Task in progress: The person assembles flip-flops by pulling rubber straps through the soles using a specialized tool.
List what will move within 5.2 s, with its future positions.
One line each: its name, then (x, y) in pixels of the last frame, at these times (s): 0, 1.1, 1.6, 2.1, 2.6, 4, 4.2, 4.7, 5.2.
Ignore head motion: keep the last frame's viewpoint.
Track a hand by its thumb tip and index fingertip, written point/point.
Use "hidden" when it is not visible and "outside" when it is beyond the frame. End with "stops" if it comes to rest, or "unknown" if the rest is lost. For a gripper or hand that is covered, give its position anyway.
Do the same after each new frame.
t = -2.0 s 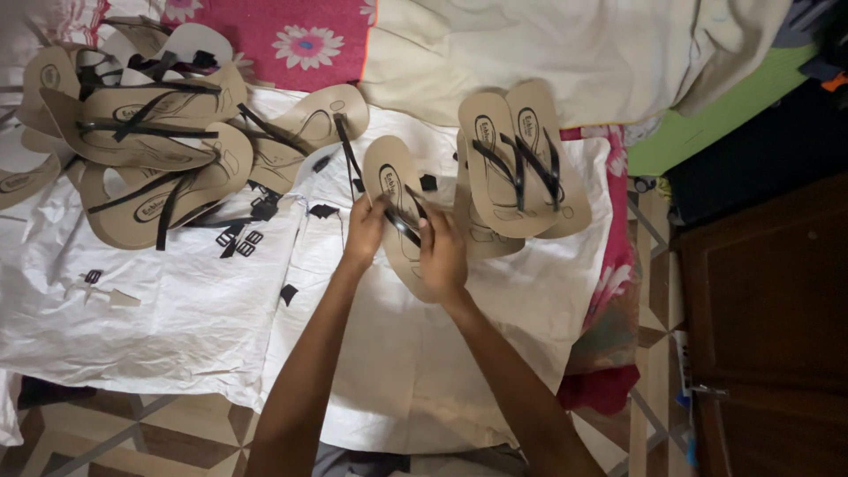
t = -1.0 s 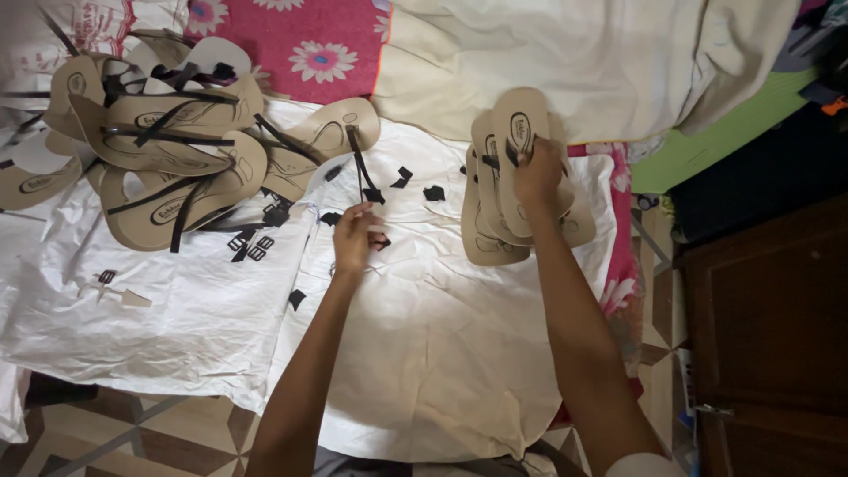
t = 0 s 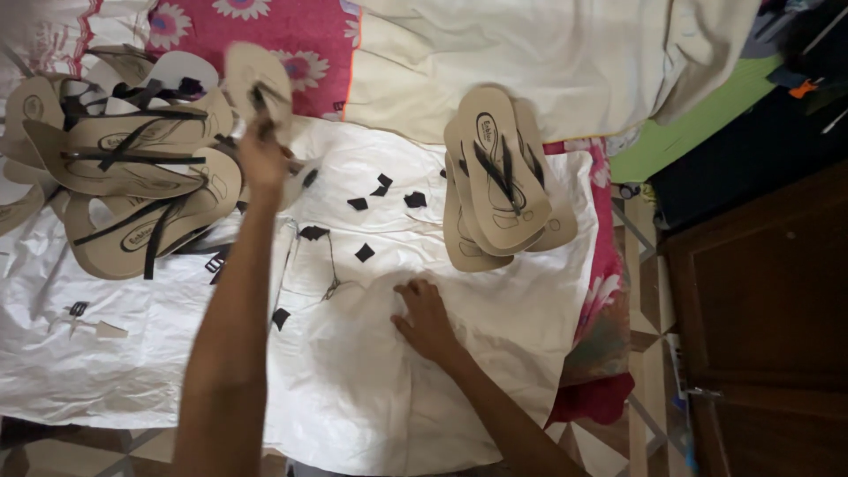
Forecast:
tan flip-flop with black straps: (261, 103) (400, 270) (396, 272) (405, 271) (420, 296) (410, 311) (404, 307) (405, 292) (406, 291)
left hand: (270, 130)/(270, 111) (383, 245)/(374, 186) (399, 301)/(393, 290) (393, 292)/(390, 304) (383, 281)/(382, 268) (393, 281)/(396, 284) (388, 275)/(392, 276) (369, 263)/(378, 287) (369, 261)/(381, 278)
right hand: (394, 320)/(396, 288) (414, 293)/(416, 255) (413, 290)/(408, 264) (434, 266)/(431, 257) (443, 268)/(433, 280) (417, 281)/(418, 272) (413, 286)/(414, 272) (398, 308)/(405, 302) (395, 313)/(397, 303)

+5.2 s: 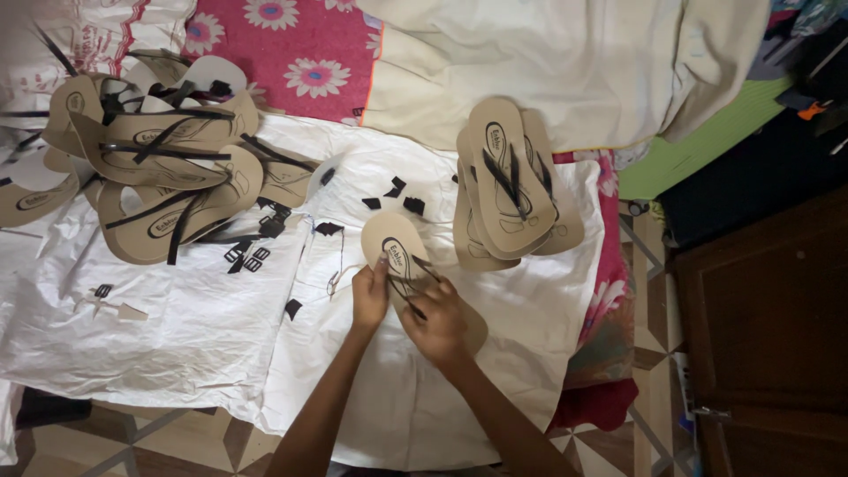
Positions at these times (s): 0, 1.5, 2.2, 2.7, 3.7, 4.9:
tan flip-flop with black straps: (417, 285) (401, 279) (452, 200) stops
tan flip-flop with black straps: (286, 180) (286, 180) (286, 180) (286, 180) (283, 168) (400, 272)
left hand: (383, 257)/(393, 274) (374, 263)/(381, 255) (372, 260)/(372, 245) (369, 246)/(374, 231) (292, 174)/(294, 173) (419, 312)/(414, 296)
right hand: (406, 307)/(409, 297) (424, 294)/(443, 261) (463, 208)/(473, 192) (419, 271)/(421, 268) (406, 288)/(415, 269) (431, 313)/(432, 276)

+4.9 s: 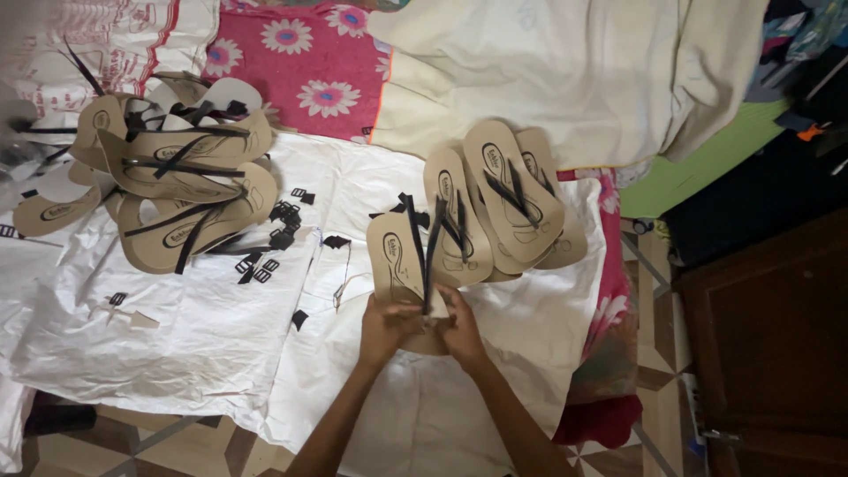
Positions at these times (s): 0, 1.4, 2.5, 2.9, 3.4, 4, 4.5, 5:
tan flip-flop with black straps: (403, 281) (398, 299) (419, 297) (425, 303) (418, 306) (416, 311) (414, 307) (417, 295)
left hand: (421, 320)/(416, 304) (420, 315)/(413, 312) (387, 282)/(382, 276) (426, 269)/(397, 254) (408, 275)/(402, 270) (405, 283)/(402, 270) (394, 266)/(403, 266) (397, 263)/(405, 260)
right hand: (433, 322)/(434, 286) (425, 314)/(426, 296) (448, 279)/(437, 273) (453, 276)/(444, 272) (453, 292)/(446, 279) (440, 294)/(444, 282) (424, 280)/(434, 264) (411, 308)/(415, 295)

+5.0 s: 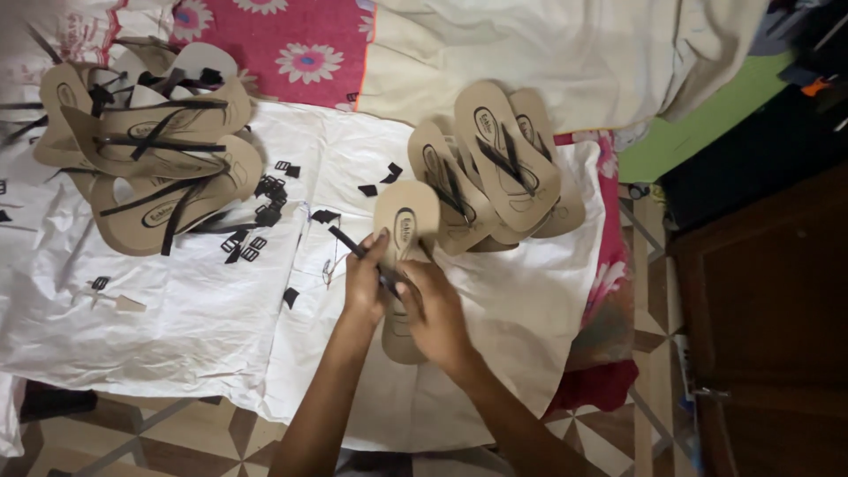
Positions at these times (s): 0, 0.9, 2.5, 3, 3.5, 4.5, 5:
tan flip-flop with black straps: (405, 270) (427, 271) (415, 289) (423, 282) (435, 186) (462, 151) (431, 164)
left hand: (384, 238)/(392, 235) (389, 232)/(398, 233) (389, 256)/(388, 246) (399, 241)/(389, 220) (462, 183)/(428, 151) (497, 225)/(509, 169) (429, 186)/(432, 155)
right hand: (400, 284)/(403, 270) (406, 304)/(417, 306) unknown

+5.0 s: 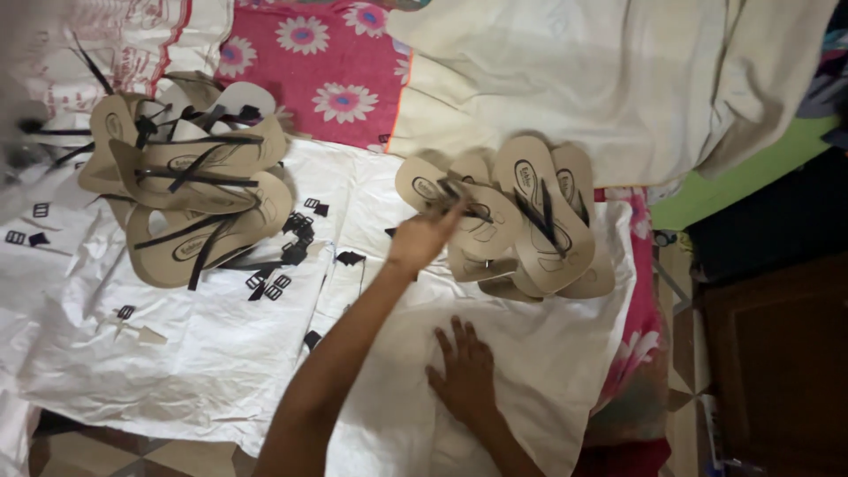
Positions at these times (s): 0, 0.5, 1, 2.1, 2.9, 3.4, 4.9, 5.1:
tan flip-flop with black straps: (211, 235) (207, 236) (220, 223) (395, 336) (394, 342) (405, 345) (416, 326) (418, 327)
left hand: (455, 227)/(460, 197) (238, 223)/(222, 210) (203, 205)/(208, 198) (390, 345)/(393, 330) (382, 335)/(374, 319) (390, 316)/(391, 313) (382, 280)/(408, 284) (388, 284)/(413, 285)
right hand: (429, 371)/(440, 329) (426, 368)/(438, 328) (426, 368)/(437, 327) (415, 352)/(419, 343) (439, 337)/(452, 302) (433, 331)/(428, 321) (411, 331)/(417, 324) (413, 330)/(421, 331)

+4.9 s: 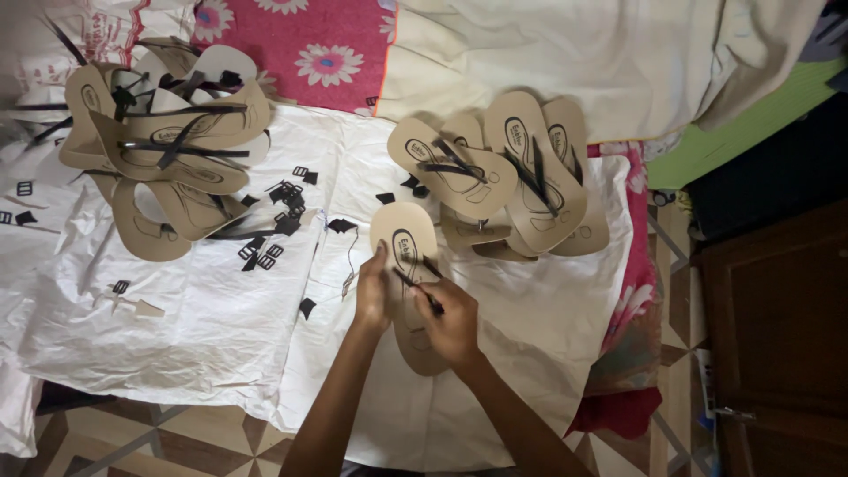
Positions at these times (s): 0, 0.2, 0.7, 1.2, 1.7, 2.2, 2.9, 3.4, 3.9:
tan flip-flop with black straps: (415, 286) (416, 288) (430, 289) (415, 290) (400, 281) (423, 282) (439, 259) (537, 132) (538, 132)
left hand: (380, 243)/(407, 248) (387, 248)/(412, 249) (403, 253)/(424, 258) (389, 260)/(402, 255) (376, 254)/(381, 243) (418, 292)/(404, 254) (375, 275)/(381, 254) (406, 282)/(388, 258) (409, 287)/(391, 263)
right hand: (411, 293)/(417, 286) (413, 292)/(420, 293) (413, 279)/(418, 280) (418, 294)/(419, 280) (434, 293)/(448, 269) (441, 309)/(454, 281) (466, 272)/(468, 264) (570, 137)/(578, 126) (522, 183)/(534, 166)

